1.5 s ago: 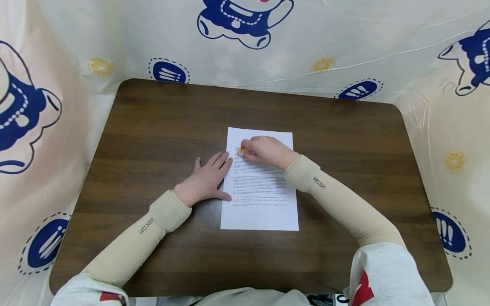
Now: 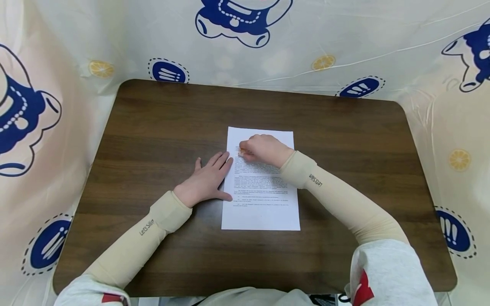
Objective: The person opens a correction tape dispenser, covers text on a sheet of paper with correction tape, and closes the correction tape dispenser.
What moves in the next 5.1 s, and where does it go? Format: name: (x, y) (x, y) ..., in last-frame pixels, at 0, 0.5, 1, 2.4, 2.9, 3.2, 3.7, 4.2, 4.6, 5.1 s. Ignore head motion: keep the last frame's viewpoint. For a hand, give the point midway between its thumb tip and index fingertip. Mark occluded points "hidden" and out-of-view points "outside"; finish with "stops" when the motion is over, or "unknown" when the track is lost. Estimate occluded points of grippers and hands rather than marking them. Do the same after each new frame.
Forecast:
orange correction tape dispenser: (242, 152) (244, 152) (247, 152) (258, 152) (263, 153) (266, 153) (271, 153) (273, 153) stops
right hand: (238, 154) (240, 155) (244, 154) (253, 155) (259, 155) (262, 156) (266, 156) (267, 156) stops

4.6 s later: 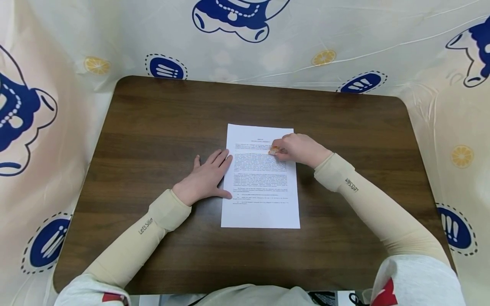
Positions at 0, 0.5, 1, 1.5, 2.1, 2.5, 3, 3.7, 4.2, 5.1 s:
orange correction tape dispenser: (274, 150) (277, 151) (280, 151) (283, 150) (291, 151) (293, 151) (294, 146) (296, 154) (293, 157) (269, 157)
right hand: (267, 154) (270, 154) (273, 154) (278, 155) (285, 155) (288, 155) (287, 150) (289, 157) (287, 160) (263, 161)

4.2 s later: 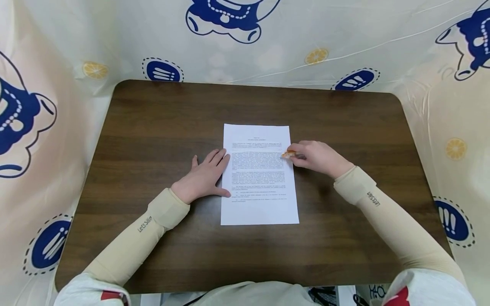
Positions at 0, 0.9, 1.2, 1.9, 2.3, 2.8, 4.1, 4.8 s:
orange correction tape dispenser: (289, 155) (264, 155) (251, 155) (244, 154) (244, 154) (244, 154) (252, 155) (258, 154)
right hand: (282, 157) (259, 160) (246, 158) (237, 156) (238, 156) (239, 157) (249, 158) (253, 157)

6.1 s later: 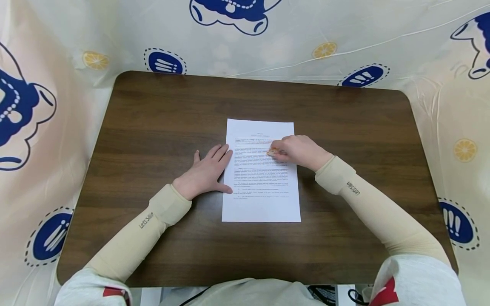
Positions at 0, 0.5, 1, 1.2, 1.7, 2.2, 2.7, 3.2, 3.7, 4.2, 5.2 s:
orange correction tape dispenser: (273, 152) (275, 152) (278, 152) (279, 152) (281, 151) (285, 149) (279, 154) (274, 154) (271, 154) (271, 155) (276, 155)
right hand: (267, 155) (270, 156) (273, 155) (275, 155) (275, 155) (278, 152) (270, 158) (266, 159) (263, 159) (264, 159) (269, 159)

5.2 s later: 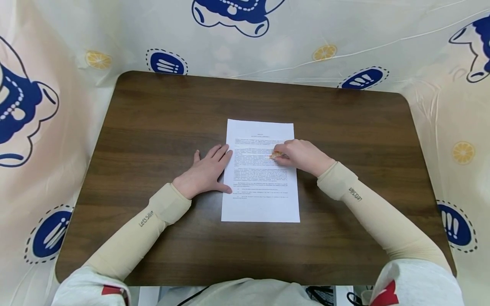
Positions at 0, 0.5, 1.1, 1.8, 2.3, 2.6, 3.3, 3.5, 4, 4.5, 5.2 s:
orange correction tape dispenser: (276, 156) (279, 155) (282, 155) (283, 155) (283, 156) (277, 156) (247, 165) (244, 165) stops
right hand: (269, 159) (272, 159) (275, 159) (274, 160) (274, 159) (269, 160) (242, 168) (238, 168) stops

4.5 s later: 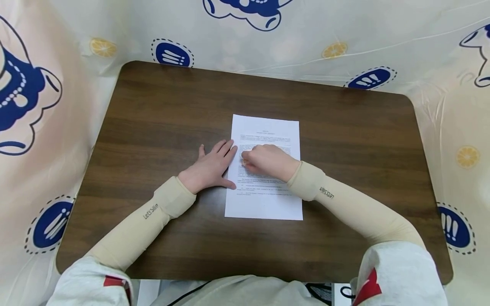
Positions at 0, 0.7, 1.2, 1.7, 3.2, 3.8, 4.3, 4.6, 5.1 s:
orange correction tape dispenser: (245, 162) (247, 162) (250, 162) (254, 163) (263, 163) (268, 164) (271, 164) (273, 164) (276, 164)
right hand: (241, 165) (243, 164) (247, 164) (249, 165) (259, 167) (264, 168) (267, 168) (268, 168) (271, 168)

